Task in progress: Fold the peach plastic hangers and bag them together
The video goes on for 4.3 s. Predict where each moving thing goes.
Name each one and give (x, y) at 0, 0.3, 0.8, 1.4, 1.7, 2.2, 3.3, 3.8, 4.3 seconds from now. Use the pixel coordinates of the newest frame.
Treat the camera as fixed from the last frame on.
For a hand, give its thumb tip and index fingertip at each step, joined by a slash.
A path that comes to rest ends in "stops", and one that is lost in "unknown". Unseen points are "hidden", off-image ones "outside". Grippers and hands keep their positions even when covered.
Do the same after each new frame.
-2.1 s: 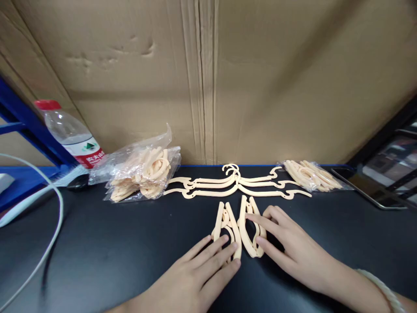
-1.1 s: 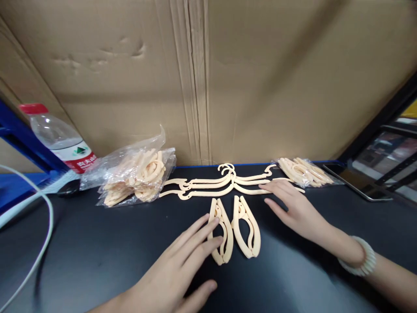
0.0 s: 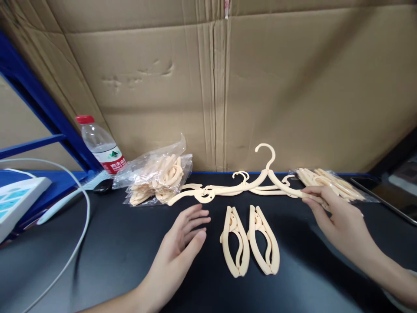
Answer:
peach folding plastic hanger: (267, 172) (247, 197) (243, 205) (241, 202) (239, 200) (237, 198) (244, 250) (236, 261) (208, 238)
left hand: (204, 226)/(202, 211) (207, 233)/(200, 201) (211, 227)/(212, 217) (210, 225)/(210, 215) (206, 226)/(207, 213) (207, 224)/(206, 213) (228, 244)/(227, 239) (226, 238)/(218, 225) (206, 215)/(204, 205)
right hand: (305, 198)/(302, 195) (292, 216)/(284, 212) (309, 212)/(285, 201) (304, 216)/(283, 205) (295, 218)/(281, 211) (290, 218)/(284, 210) (271, 285)/(248, 251) (277, 297)/(252, 266) (279, 231)/(266, 233)

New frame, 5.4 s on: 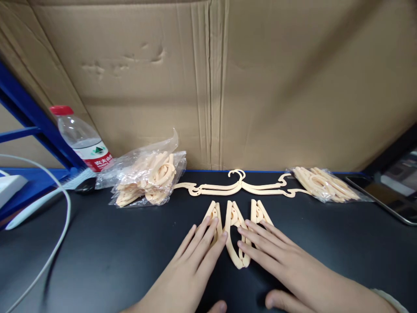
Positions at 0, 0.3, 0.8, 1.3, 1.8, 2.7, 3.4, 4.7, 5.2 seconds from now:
peach folding plastic hanger: (261, 220) (266, 236) stops
peach folding plastic hanger: (212, 223) (211, 233) (208, 237) stops
peach folding plastic hanger: (241, 186) (241, 186) (246, 190) (243, 187) (240, 204) (243, 224) (235, 219) (242, 274) (244, 282)
left hand: (216, 299)/(230, 234) (203, 275)/(225, 238) (199, 267)/(217, 237) (189, 221)/(189, 201) (177, 213)/(158, 180) (202, 233)/(200, 219) (192, 221)/(188, 221) (222, 266)/(215, 270) (226, 278)/(229, 268)
right hand: (266, 310)/(238, 246) (281, 209)/(270, 193) (280, 205)/(277, 207) (285, 205)/(282, 203) (293, 216)/(287, 217) (306, 214)/(281, 208) (290, 216)/(282, 208) (272, 284)/(248, 272) (275, 300)/(250, 294)

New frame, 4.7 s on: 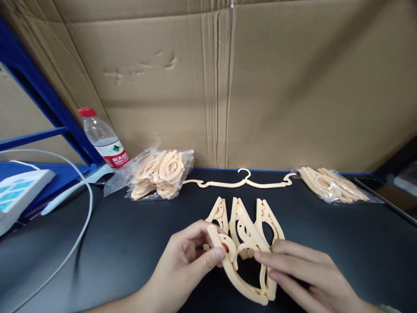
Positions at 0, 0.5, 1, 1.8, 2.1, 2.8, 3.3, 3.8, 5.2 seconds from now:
peach folding plastic hanger: (238, 213) (238, 213) (238, 213) (238, 213) (238, 213) (256, 213) (255, 213) (254, 211) (258, 218)
peach folding plastic hanger: (268, 224) (268, 224) (268, 224) (268, 224) (266, 225) (276, 205) (270, 201) (270, 200) (280, 217)
peach folding plastic hanger: (218, 215) (218, 215) (218, 215) (218, 215) (218, 215) (234, 208) (232, 205) (231, 204) (229, 208)
peach folding plastic hanger: (246, 257) (247, 263) (235, 271) (191, 227) (193, 219) (209, 203) (207, 207) stops
peach folding plastic hanger: (246, 181) (246, 181) (246, 181) (246, 181) (246, 181) (246, 181) (246, 181) (246, 181) (264, 161)
left hand: (228, 249)/(222, 254) (232, 259)/(235, 252) (231, 246)/(224, 258) (193, 205)/(193, 194) (211, 258)/(215, 216) (238, 245)/(237, 207) (257, 286)/(264, 230) (255, 287)/(264, 232) (203, 188)/(199, 181)
right hand: (274, 269)/(252, 257) (277, 283)/(253, 276) (274, 289)/(248, 261) (276, 237)/(263, 230) (270, 263)/(251, 232) (269, 260)/(251, 217) (265, 217)/(252, 216) (266, 220)/(255, 217) (322, 192)/(315, 186)

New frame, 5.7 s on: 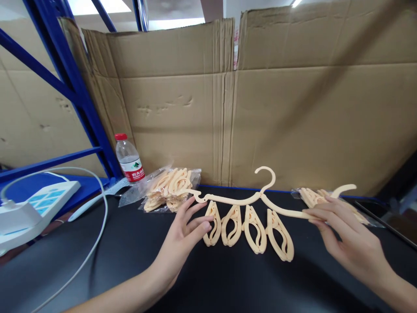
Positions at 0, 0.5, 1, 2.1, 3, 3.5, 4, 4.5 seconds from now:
peach folding plastic hanger: (254, 230) (254, 230) (254, 230) (254, 230) (254, 230) (254, 230) (257, 221) (249, 204)
peach folding plastic hanger: (280, 236) (280, 236) (280, 236) (280, 236) (280, 236) (280, 236) (277, 228) (265, 203)
peach folding plastic hanger: (231, 225) (231, 225) (231, 225) (231, 225) (231, 225) (231, 225) (234, 220) (230, 200)
peach folding plastic hanger: (211, 223) (211, 223) (211, 223) (211, 223) (211, 223) (211, 223) (214, 215) (213, 199)
peach folding plastic hanger: (261, 194) (247, 215) (246, 215) (243, 263) (254, 267) (298, 222) (298, 224) (282, 203)
left hand: (208, 217)/(195, 196) (220, 238)/(221, 229) (214, 226)/(211, 217) (230, 247)/(225, 245) (236, 255)/(230, 238) (222, 256)/(228, 240) (230, 291)/(243, 243) (234, 252)/(237, 219)
right hand: (314, 220)/(304, 216) (304, 226)/(292, 221) (299, 230)/(287, 224) (274, 282)/(254, 263) (271, 294)/(248, 254) (293, 215)/(293, 221) (274, 264)/(262, 226) (254, 223)/(246, 206)

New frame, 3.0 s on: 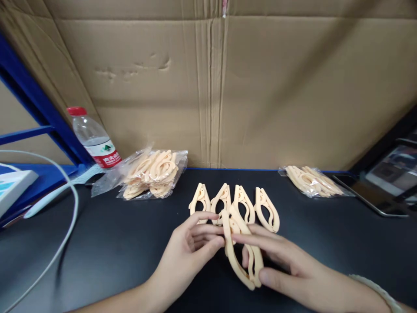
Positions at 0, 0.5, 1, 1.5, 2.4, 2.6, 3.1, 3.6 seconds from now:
peach folding plastic hanger: (243, 203) (243, 203) (244, 205) (235, 185) stops
peach folding plastic hanger: (267, 210) (267, 210) (265, 207) (252, 183) stops
peach folding plastic hanger: (221, 200) (221, 200) (222, 203) (218, 183) stops
peach folding plastic hanger: (200, 200) (200, 200) (201, 200) (200, 183) stops
peach folding plastic hanger: (243, 248) (284, 199) (285, 201) (270, 182) (261, 182) (267, 184) stops
clear plastic bag: (120, 173) (120, 173) (120, 173) (120, 173) (143, 157) (238, 235) (236, 242) (234, 237)
left hand: (224, 238)/(219, 221) (210, 240)/(216, 223) (219, 269)/(231, 224) (223, 232)/(225, 201) (137, 184)/(150, 183) (199, 277)/(209, 291) outside/(227, 286) (199, 261)/(218, 249)
right hand: (260, 271)/(237, 236) (280, 193)/(279, 198) (261, 239)/(250, 206) (243, 203)/(235, 187) (256, 187)/(251, 185) (272, 173)/(264, 173) (236, 249)/(222, 213) (243, 228)/(228, 210)

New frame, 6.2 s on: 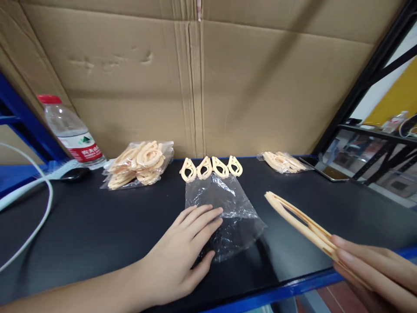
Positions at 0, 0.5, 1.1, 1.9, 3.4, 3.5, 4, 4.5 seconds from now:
peach folding plastic hanger: (235, 166) (235, 166) (235, 166) (235, 166) hidden hidden hidden (227, 256)
clear plastic bag: (222, 215) (223, 205) (219, 202) (223, 214) (222, 215) (222, 215) (222, 215) (223, 210)
left hand: (207, 249)/(229, 223) (206, 248)/(230, 219) (203, 250)/(229, 214) (204, 252)/(228, 227) (206, 251)/(231, 218) stops

